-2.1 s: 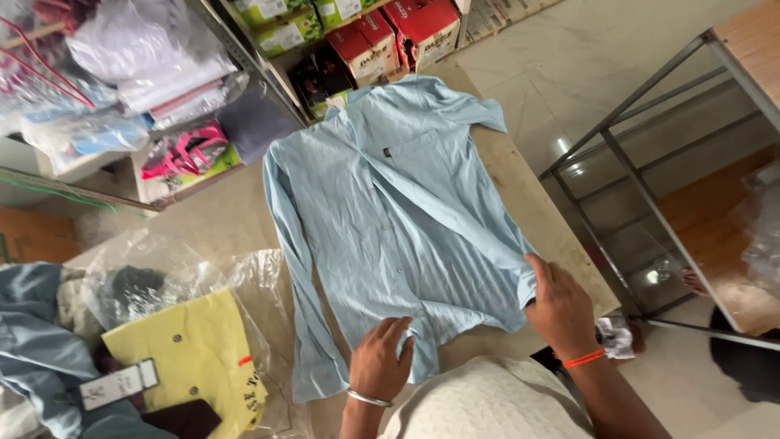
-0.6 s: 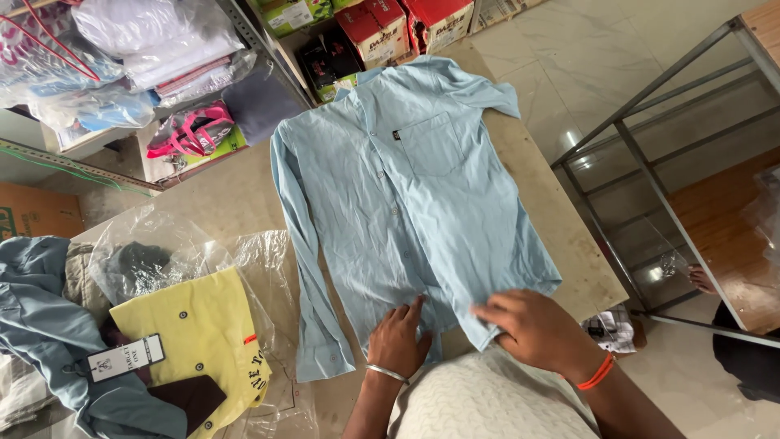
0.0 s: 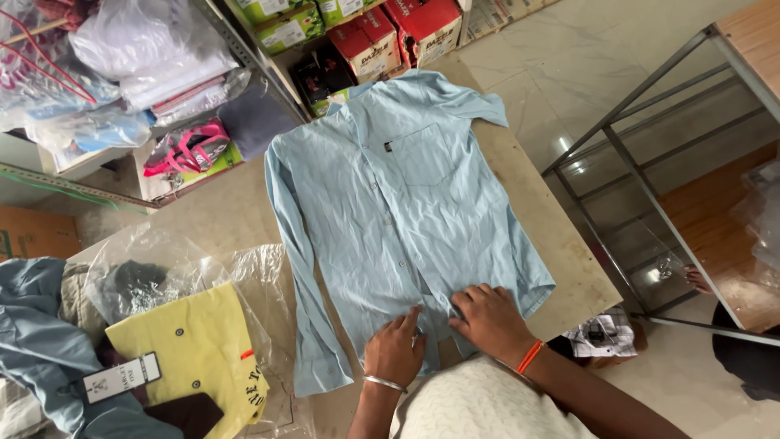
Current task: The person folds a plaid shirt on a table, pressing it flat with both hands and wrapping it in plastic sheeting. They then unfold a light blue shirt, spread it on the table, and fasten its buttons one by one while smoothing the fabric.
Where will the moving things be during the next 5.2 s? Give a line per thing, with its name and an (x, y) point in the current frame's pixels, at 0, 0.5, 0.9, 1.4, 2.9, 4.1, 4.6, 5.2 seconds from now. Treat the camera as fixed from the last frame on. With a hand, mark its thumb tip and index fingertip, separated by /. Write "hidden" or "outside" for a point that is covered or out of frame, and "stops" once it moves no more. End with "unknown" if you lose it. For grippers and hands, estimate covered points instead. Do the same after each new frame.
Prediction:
light blue button-up shirt: (401, 215) (400, 212) (402, 210) (410, 238) (404, 234) stops
left hand: (420, 337)/(417, 306) (412, 333)/(415, 304) (418, 336)/(418, 304) (432, 374)/(426, 335) (380, 210)/(379, 210) (390, 217)/(392, 220) (384, 217)/(389, 220) (396, 222)/(395, 218)
right hand: (451, 323)/(458, 300) (457, 313)/(449, 295) (435, 328)/(433, 293) (460, 354)/(443, 308) (404, 208)/(406, 205) (406, 217)/(402, 209) stops

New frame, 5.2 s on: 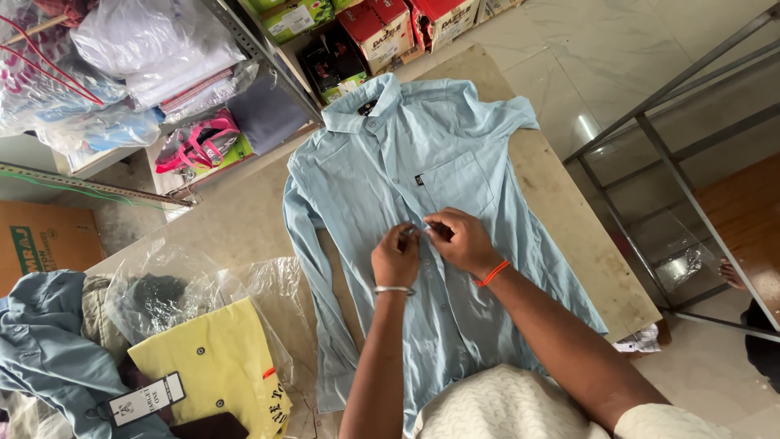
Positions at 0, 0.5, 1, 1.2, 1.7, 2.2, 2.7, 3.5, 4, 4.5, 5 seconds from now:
left hand: (416, 233)/(415, 228) (417, 222)/(416, 230) (412, 223)/(415, 226) (413, 226)/(415, 228) (409, 236)/(419, 220) (402, 224)/(399, 217) (407, 220)/(406, 220) (413, 204)/(411, 207) (417, 206)/(413, 210) stops
right hand: (427, 234)/(424, 222) (435, 241)/(426, 231) (450, 225)/(443, 220) (444, 228)/(439, 222) (416, 237)/(423, 216) (427, 222)/(427, 218) (416, 221)/(427, 208) (420, 210)/(423, 210) (427, 208)/(427, 207) (428, 209)/(428, 207) (431, 214)/(426, 210)

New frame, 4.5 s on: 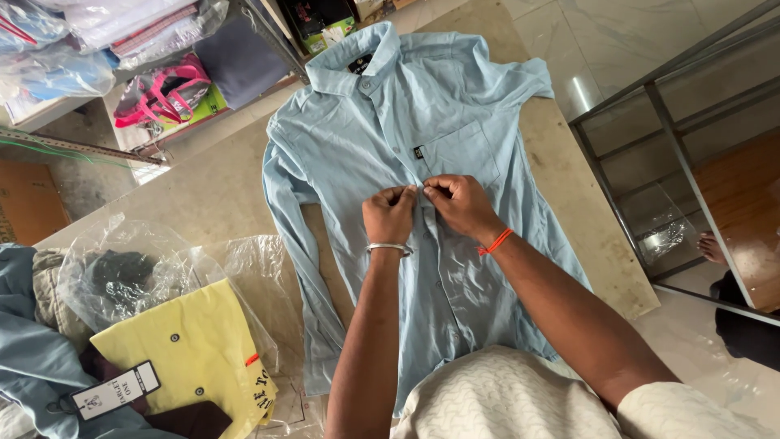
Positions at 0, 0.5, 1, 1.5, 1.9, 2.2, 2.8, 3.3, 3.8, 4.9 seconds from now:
left hand: (413, 185)/(411, 191) (414, 186)/(413, 190) (415, 190)/(419, 194) (412, 193)/(416, 197) (416, 194)/(419, 192) (405, 190)/(406, 191) (412, 199)/(407, 193) (425, 196)/(418, 195) (428, 189)/(421, 195) (428, 198)/(412, 187)
right hand: (427, 190)/(427, 187) (430, 195)/(425, 191) (421, 199)/(421, 190) (424, 200)/(421, 187) (423, 203)/(424, 185) (431, 189)/(425, 178) (439, 191)/(430, 173) (441, 192)/(447, 150) stops

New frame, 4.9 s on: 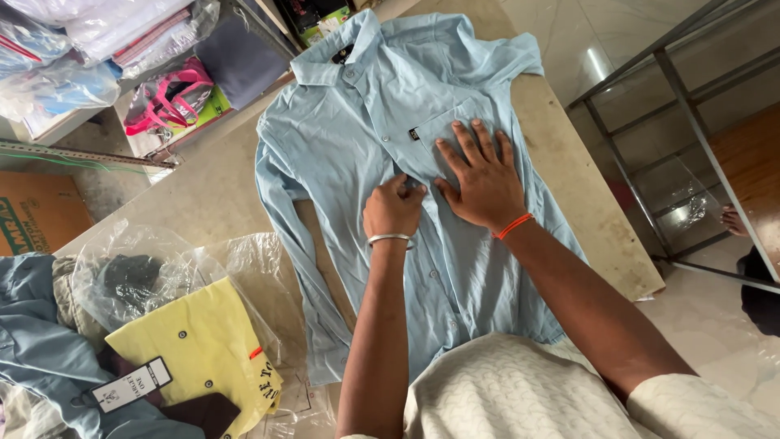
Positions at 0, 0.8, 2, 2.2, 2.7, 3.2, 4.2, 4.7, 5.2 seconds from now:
left hand: (424, 189)/(408, 178) (434, 195)/(425, 200) (431, 230)/(432, 231) (434, 238)/(435, 238) (440, 258)/(441, 253) (461, 256)/(441, 245) (433, 263)/(437, 274) (431, 260)/(439, 274) (438, 264)/(445, 274)

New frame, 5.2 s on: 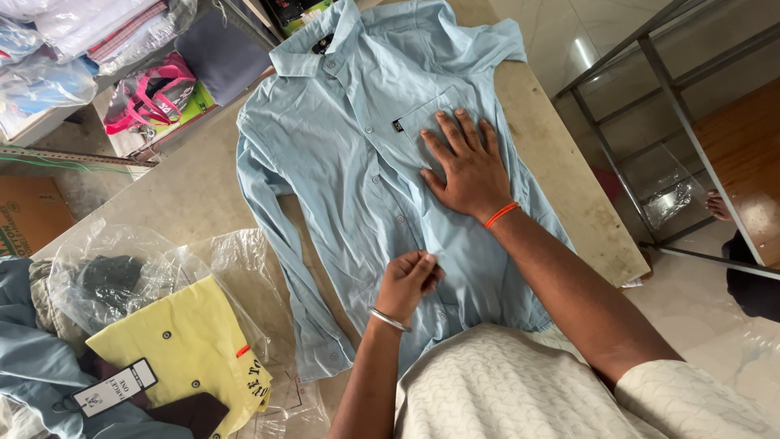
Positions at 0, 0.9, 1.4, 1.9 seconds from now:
light blue button-up shirt: (411, 202) (402, 167) (398, 164) (405, 172)
left hand: (430, 255)/(438, 266) (377, 207)/(345, 175) (390, 266)/(390, 258) (447, 299)/(442, 293)
right hand: (424, 172)/(426, 132) (415, 132)/(413, 90) (432, 266)/(454, 259) (460, 293)/(459, 286)

